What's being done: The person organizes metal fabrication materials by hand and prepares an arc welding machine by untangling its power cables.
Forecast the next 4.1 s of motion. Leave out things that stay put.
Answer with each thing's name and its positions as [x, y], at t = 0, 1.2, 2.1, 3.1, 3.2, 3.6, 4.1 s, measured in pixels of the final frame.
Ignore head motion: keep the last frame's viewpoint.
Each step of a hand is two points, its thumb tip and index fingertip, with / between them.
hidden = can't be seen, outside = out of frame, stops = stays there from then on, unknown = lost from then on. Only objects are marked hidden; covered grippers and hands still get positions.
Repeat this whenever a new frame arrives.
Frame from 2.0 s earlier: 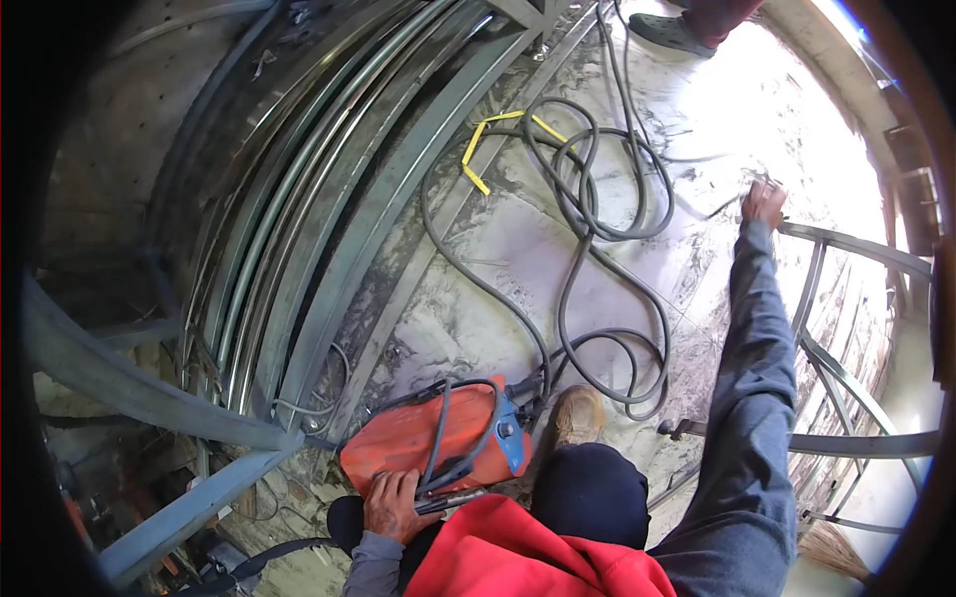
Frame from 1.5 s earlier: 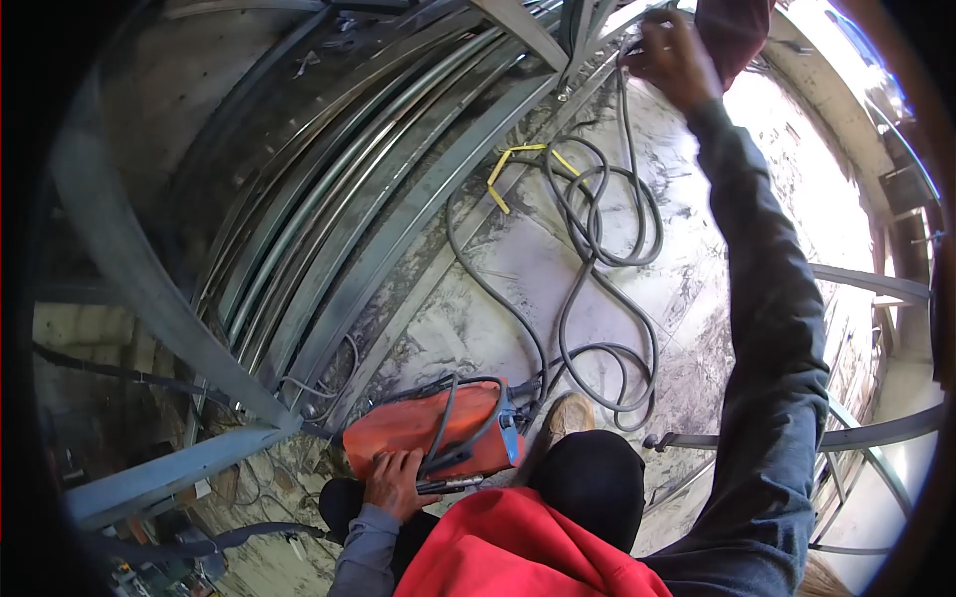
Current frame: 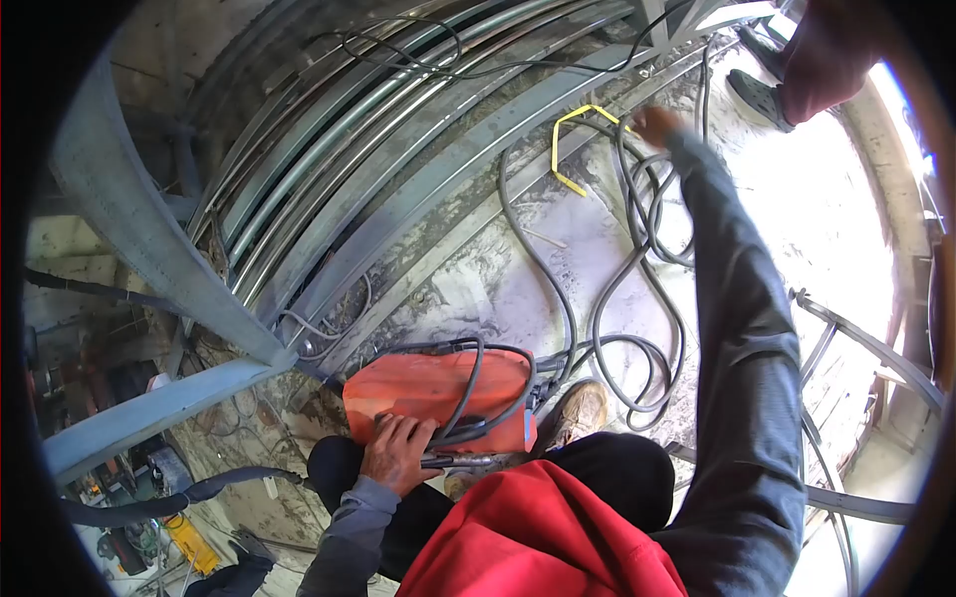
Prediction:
orange arc welding machine: [439, 401] [439, 401] [441, 397] [446, 394] [448, 395] [455, 391] [478, 393]
thick dark gray welding cable: [642, 231] [670, 283] [697, 323] [682, 368] [682, 374] [659, 370] [719, 344]
left hand: [438, 471]/[432, 425] [444, 476]/[433, 427] [448, 475]/[436, 428] [449, 486]/[448, 431] [450, 487]/[457, 435] [450, 490]/[457, 453] [481, 521]/[473, 472]
right hand: [625, 133]/[633, 130] [613, 307]/[625, 296] [662, 382]/[693, 349] [629, 419]/[638, 418] [633, 425]/[641, 429] [620, 447]/[623, 439] [730, 391]/[719, 395]

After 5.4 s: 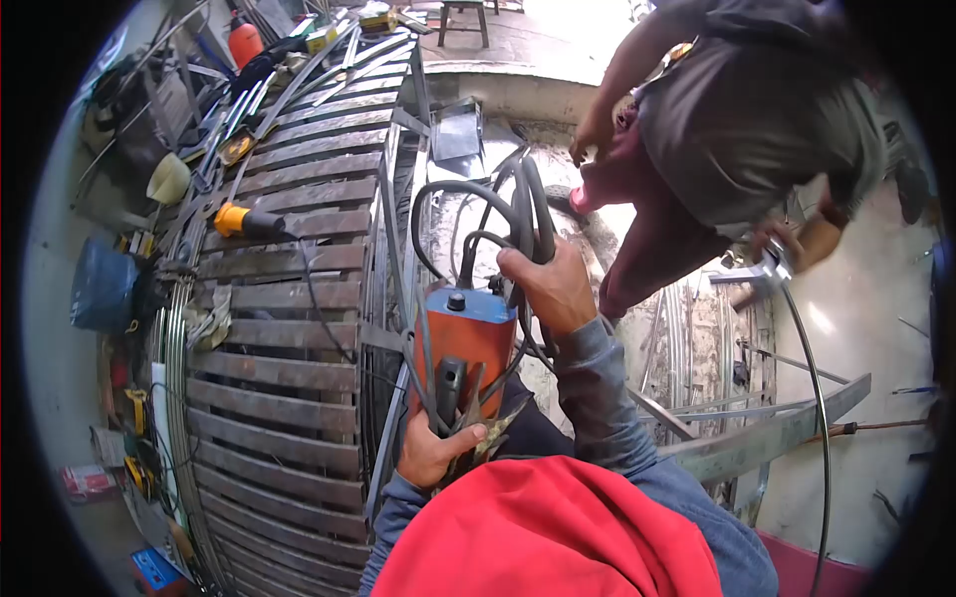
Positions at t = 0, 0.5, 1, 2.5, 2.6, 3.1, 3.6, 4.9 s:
orange arc welding machine: [460, 363] [456, 165] [482, 76] outside outside outside outside [385, 58]
thick dark gray welding cable: [508, 231] [520, 15] outside outside outside outside outside outside
left hand: [479, 428]/[467, 413] [481, 113]/[469, 122] [503, 15]/[495, 24] outside outside outside outside [390, 24]/[379, 36]
right hand: [510, 251]/[516, 262] [510, 20]/[511, 32] outside outside outside outside outside outside

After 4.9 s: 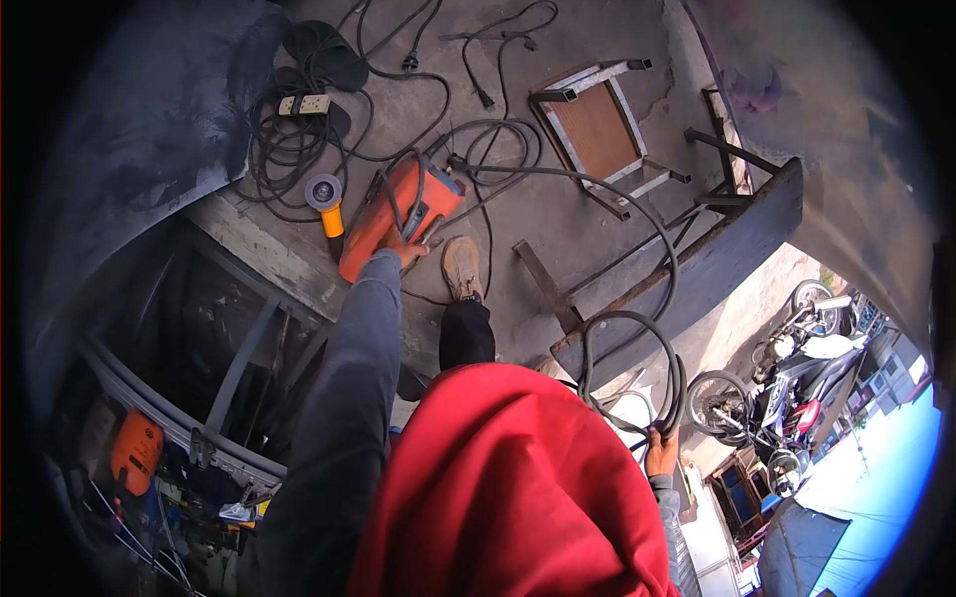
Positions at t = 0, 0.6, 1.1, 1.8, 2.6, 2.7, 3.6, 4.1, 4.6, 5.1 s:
orange arc welding machine: [400, 213] [412, 209] [412, 216] [416, 241] stops
thick dark gray welding cable: [635, 358] [631, 357] [651, 376] [695, 430] outside outside outside [587, 557] [588, 578] outside
left hand: [428, 251]/[396, 220] [427, 245]/[394, 224] [433, 295]/[416, 283] [551, 501]/[545, 496] [588, 512]/[583, 508] [585, 514]/[578, 510] [573, 493]/[555, 489] [610, 531]/[607, 526] [598, 580]/[591, 577] outside
right hand: [654, 430]/[659, 425] [647, 427]/[650, 424] [672, 421]/[666, 425] [715, 437]/[715, 432] outside outside outside outside/[559, 596] [623, 558]/[617, 552] outside

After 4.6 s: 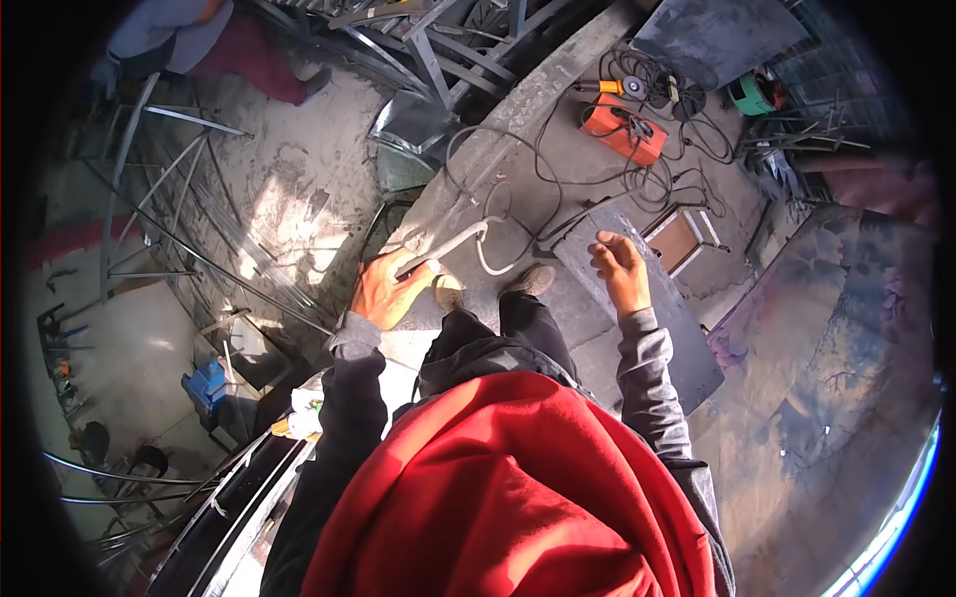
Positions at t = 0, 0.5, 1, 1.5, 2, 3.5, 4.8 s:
thick dark gray welding cable: [471, 236] [439, 251] [637, 146] [629, 198] [451, 201] [512, 287] [527, 200]
left hand: [431, 278]/[419, 268] [290, 322]/[302, 304] [320, 273]/[368, 270] [322, 215]/[325, 225] [299, 258]/[308, 249] [357, 288]/[386, 334] [380, 330]/[397, 319]
right hand: [597, 248]/[596, 237] [383, 294]/[374, 269] outside [784, 582]/[811, 539] [520, 225]/[522, 211] [338, 490]/[361, 467] [372, 308]/[421, 330]

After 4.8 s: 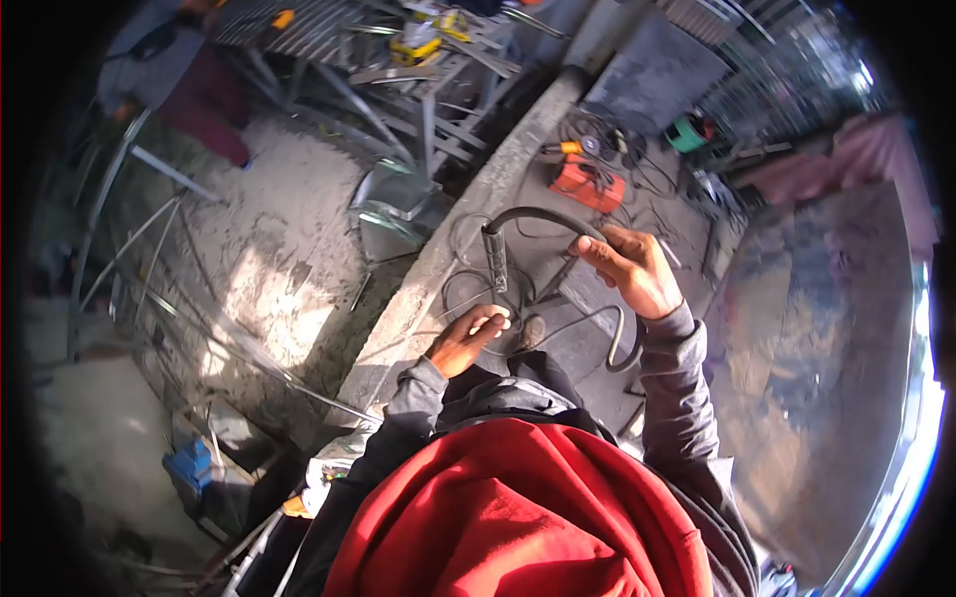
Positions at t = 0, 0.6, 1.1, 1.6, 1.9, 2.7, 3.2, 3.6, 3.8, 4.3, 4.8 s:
thick dark gray welding cable: [545, 239] [786, 356] [757, 334] [665, 318] [626, 329] [636, 289] [477, 248] stops
left hand: [499, 324]/[505, 317] [668, 389]/[662, 352] [650, 241]/[641, 230] [674, 277]/[672, 248] [552, 390]/[535, 380] [604, 265]/[601, 247] [425, 285]/[441, 294] [364, 108]/[367, 131] [395, 71]/[392, 78] [389, 63]/[376, 55] [389, 62]/[378, 55]
right hand: [591, 241]/[607, 267] [911, 313]/[909, 291] [834, 316]/[828, 308] [726, 361]/[720, 363] [677, 381]/[670, 384] [636, 314]/[619, 318] [610, 123]/[582, 93] [480, 166]/[483, 178] [495, 98]/[496, 100] outside outside

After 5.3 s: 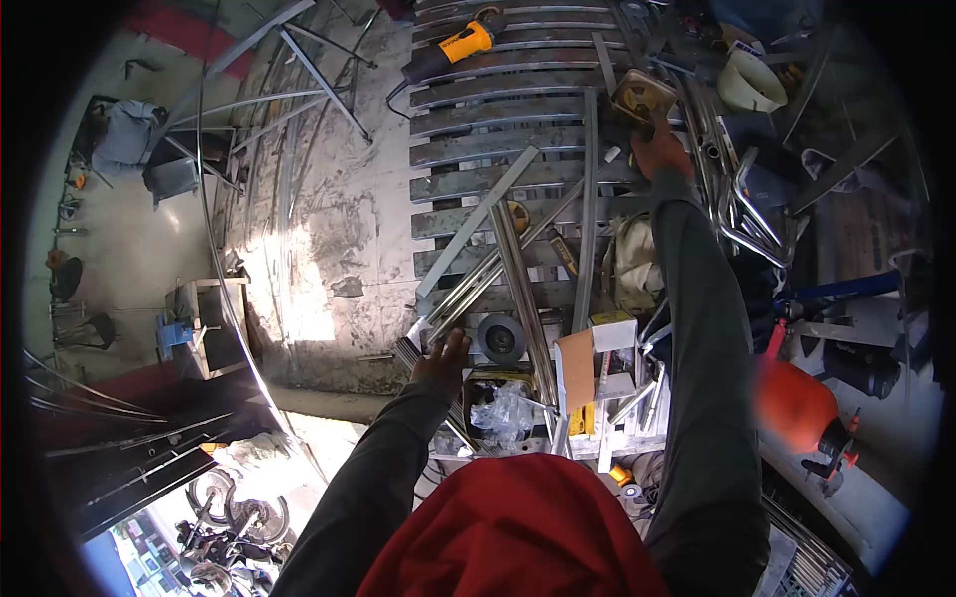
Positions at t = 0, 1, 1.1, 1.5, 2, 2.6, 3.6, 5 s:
dark work gloves: [645, 146] outside outside outside outside outside outside outside
left hand: [454, 371]/[464, 337] [447, 429]/[462, 405] [449, 539]/[475, 513] outside outside outside outside [702, 445]/[691, 465]
right hand: [644, 129]/[657, 120] outside outside outside outside outside outside outside

